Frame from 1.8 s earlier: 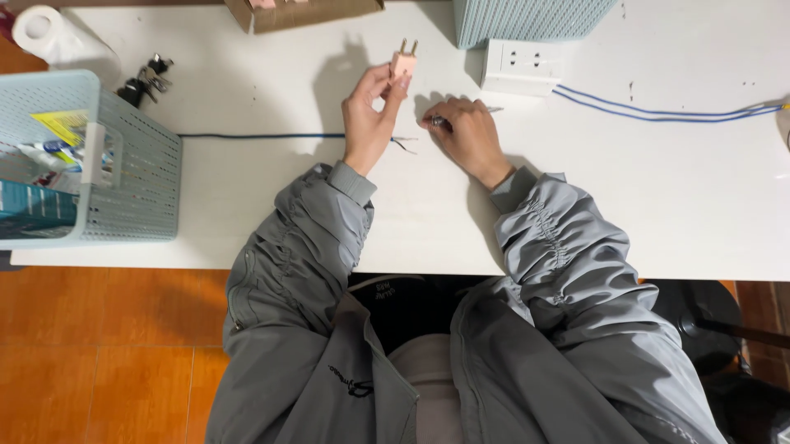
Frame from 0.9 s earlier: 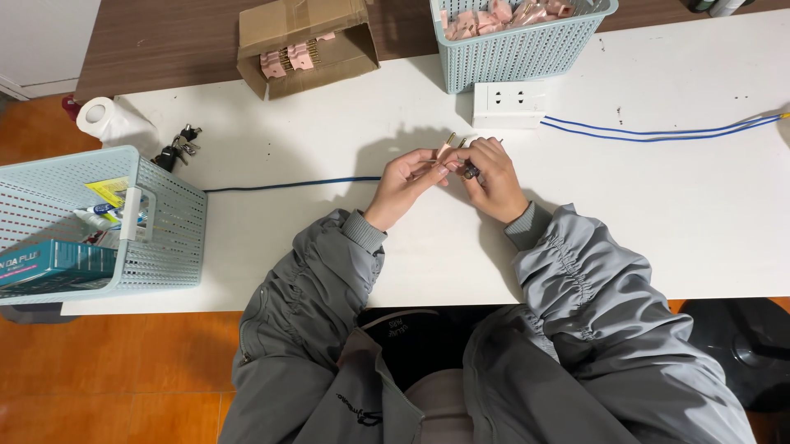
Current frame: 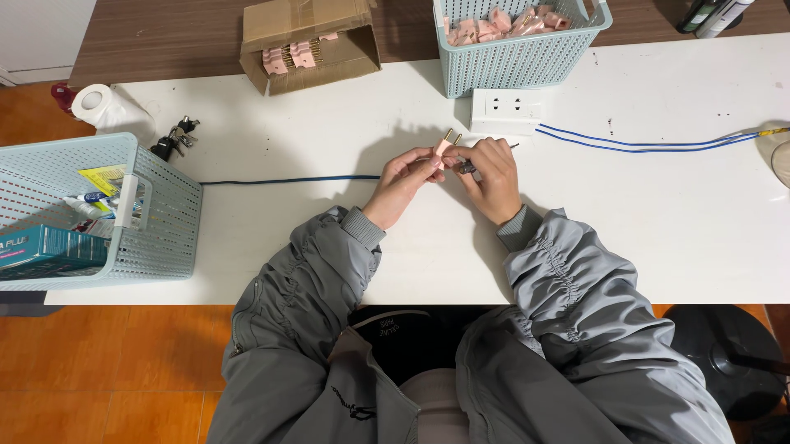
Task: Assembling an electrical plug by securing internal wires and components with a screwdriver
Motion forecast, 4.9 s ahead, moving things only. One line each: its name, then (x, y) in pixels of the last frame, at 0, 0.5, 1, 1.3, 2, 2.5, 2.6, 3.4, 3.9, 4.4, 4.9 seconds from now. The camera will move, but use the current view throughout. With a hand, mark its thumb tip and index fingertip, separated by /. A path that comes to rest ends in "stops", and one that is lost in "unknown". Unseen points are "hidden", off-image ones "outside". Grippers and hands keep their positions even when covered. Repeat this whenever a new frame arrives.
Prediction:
pink two-pin plug: (444, 147) (443, 149) (443, 150) (441, 149) (410, 126) (415, 127) (416, 128) (421, 129) stops
clear-handled screwdriver: (479, 160) (479, 163) (480, 160) (478, 161) (503, 130) (465, 148) stops
left hand: (440, 160)/(448, 152) (439, 158)/(448, 150) (437, 160)/(445, 151) (436, 161)/(444, 153) (402, 136)/(409, 125) (409, 138)/(414, 127) (408, 137)/(414, 127) (418, 142)/(420, 132) (427, 148)/(421, 135) stops
right hand: (447, 163)/(450, 155) (449, 164)/(450, 158) (449, 157)/(451, 152) (446, 161)/(448, 155) (502, 127)/(510, 122) (460, 155)/(465, 138) (459, 156)/(462, 140) (462, 152)/(463, 145) (459, 154)/(465, 149) stops

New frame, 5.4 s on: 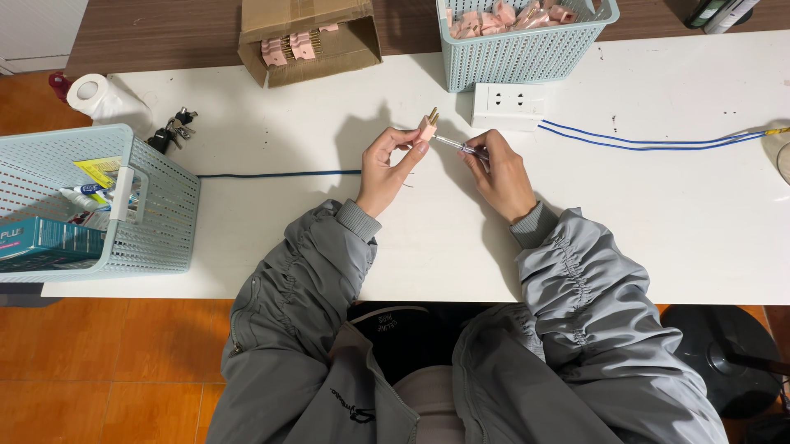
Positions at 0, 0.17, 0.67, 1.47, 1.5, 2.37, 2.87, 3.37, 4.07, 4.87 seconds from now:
pink two-pin plug: (427, 128) (427, 128) (427, 129) (428, 129) (428, 129) (426, 128) (421, 129) (418, 128) (405, 142) hidden
clear-handled screwdriver: (467, 149) (465, 146) (465, 146) (467, 149) (467, 149) (466, 149) (461, 154) (455, 152) (453, 165) (453, 165)
left hand: (428, 147)/(420, 135) (427, 145)/(419, 134) (427, 146)/(420, 135) (429, 148)/(421, 136) (428, 148)/(421, 136) (428, 146)/(420, 135) (420, 143)/(416, 136) (418, 139)/(413, 131) (407, 151)/(405, 133) (343, 125)/(337, 102)
right hand: (461, 153)/(471, 145) (463, 150)/(466, 146) (464, 148)/(466, 146) (463, 154)/(473, 146) (462, 153)/(472, 146) (462, 154)/(472, 146) (454, 156)/(456, 158) (451, 151)/(453, 155) (439, 149)/(442, 133) (349, 40)/(351, 31)

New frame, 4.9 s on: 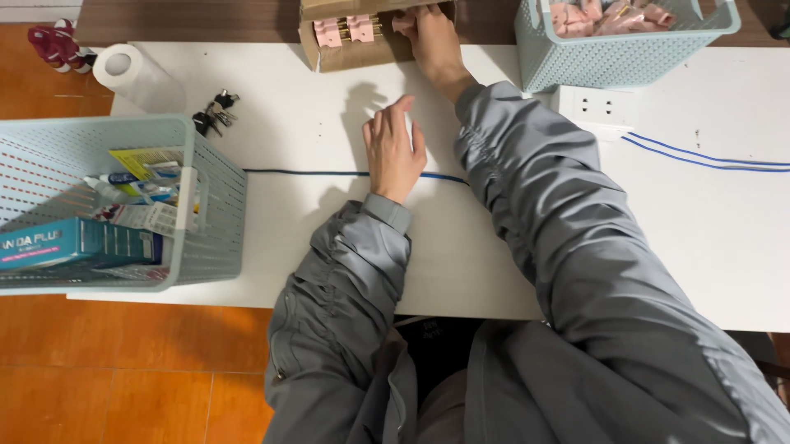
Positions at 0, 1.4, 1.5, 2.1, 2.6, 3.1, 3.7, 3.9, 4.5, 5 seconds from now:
blue cable with stripped ends: (355, 174) (369, 174) (373, 173) (385, 177) (390, 181) (392, 184) (394, 187) stops
left hand: (412, 125)/(412, 101) (479, 177)/(475, 176) (489, 169)/(481, 174) (513, 179)/(505, 182) (523, 190)/(511, 192) (521, 187)/(509, 190) stops
right hand: (408, 24)/(411, 14) (526, 177)/(522, 166) (526, 184)/(526, 165) (526, 188)/(525, 174) (535, 185)/(534, 182) (536, 180)/(538, 180) (539, 176)/(542, 178) (539, 174)/(542, 178) (531, 185)/(534, 172) (530, 184)/(536, 173)

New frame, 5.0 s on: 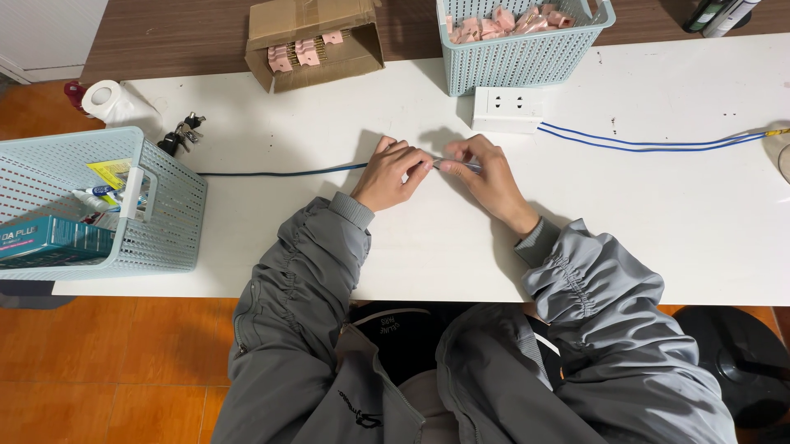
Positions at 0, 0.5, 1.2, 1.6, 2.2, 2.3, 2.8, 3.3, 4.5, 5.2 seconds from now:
clear-handled screwdriver: (459, 164) (459, 164) (459, 164) (459, 163) (483, 154) (489, 159) (481, 160) (481, 159) (482, 161) (560, 102)
left hand: (430, 164)/(426, 168) (427, 159)/(422, 166) (427, 159)/(423, 168) (403, 150)/(400, 154) unknown
right hand: (440, 165)/(449, 156) (439, 170)/(443, 167) (439, 170)/(444, 171) (461, 170)/(471, 149) (467, 160)/(470, 150) (465, 163)/(470, 155) (462, 168)/(467, 161) (462, 167)/(467, 158) (462, 169)/(467, 161) (529, 95)/(548, 73)

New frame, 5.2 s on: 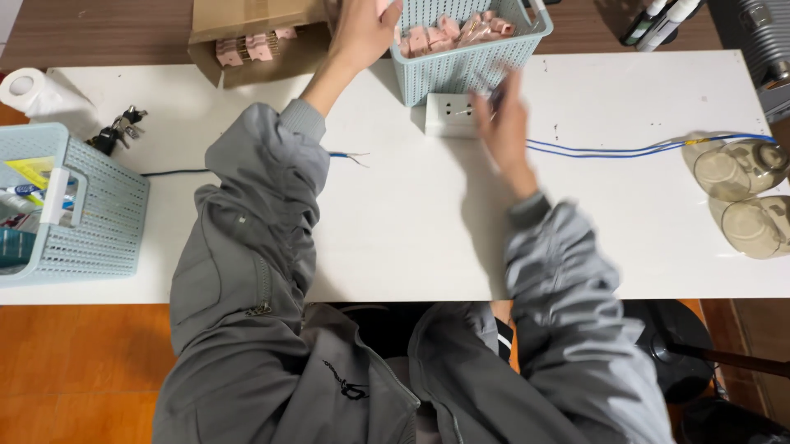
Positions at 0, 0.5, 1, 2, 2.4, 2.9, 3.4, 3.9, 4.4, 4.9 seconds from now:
clear-handled screwdriver: (490, 99) (490, 49) (486, 61) (409, 127) (452, 118) (437, 119) (428, 128) (414, 138) (399, 153) (392, 150)
pink two-pin plug: (384, 7) (371, 64) (359, 118) (385, 138) (381, 134) (382, 134) (383, 139) (388, 148) (396, 170) (399, 171)
light blue basket of pink plugs: (469, 52) (477, 42) (472, 40) (434, 36) stops
left hand: (400, 4)/(386, 2) (413, 15)/(402, 5) (365, 118)/(365, 113) (392, 146)/(392, 124) (384, 146)/(378, 113) (383, 146)/(386, 122) (389, 151)/(388, 127) (394, 155)/(395, 135) (399, 179)/(394, 169) (403, 184)/(390, 175)
right hand: (470, 91)/(487, 71) (478, 50)/(500, 27) (476, 63)/(493, 35) (420, 133)/(413, 112) (434, 118)/(447, 114) (444, 120)/(456, 86) (433, 130)/(444, 111) (421, 143)/(425, 127) (393, 159)/(391, 132) (392, 153)/(380, 132)

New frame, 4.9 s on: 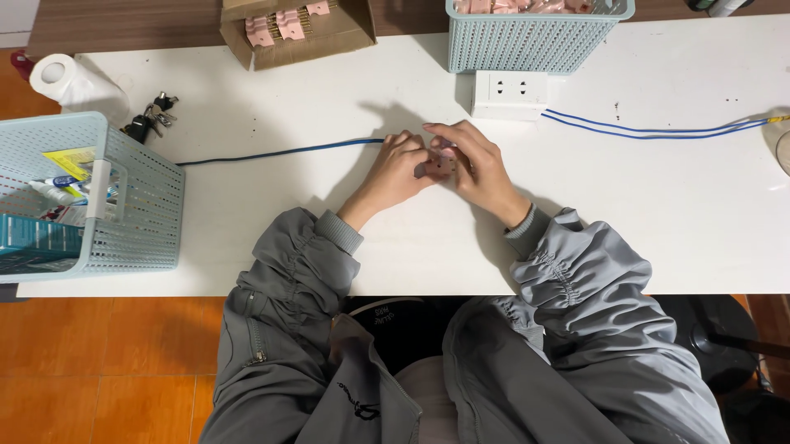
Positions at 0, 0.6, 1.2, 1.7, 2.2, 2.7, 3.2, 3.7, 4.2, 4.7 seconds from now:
right hand: (439, 150)/(428, 127) (435, 157)/(428, 134) (441, 154)/(430, 128) (438, 155)/(431, 131) (439, 154)/(432, 128) (441, 153)/(434, 127) (443, 151)/(436, 124) (441, 149)/(435, 123) (437, 152)/(433, 124) (445, 147)/(440, 117)

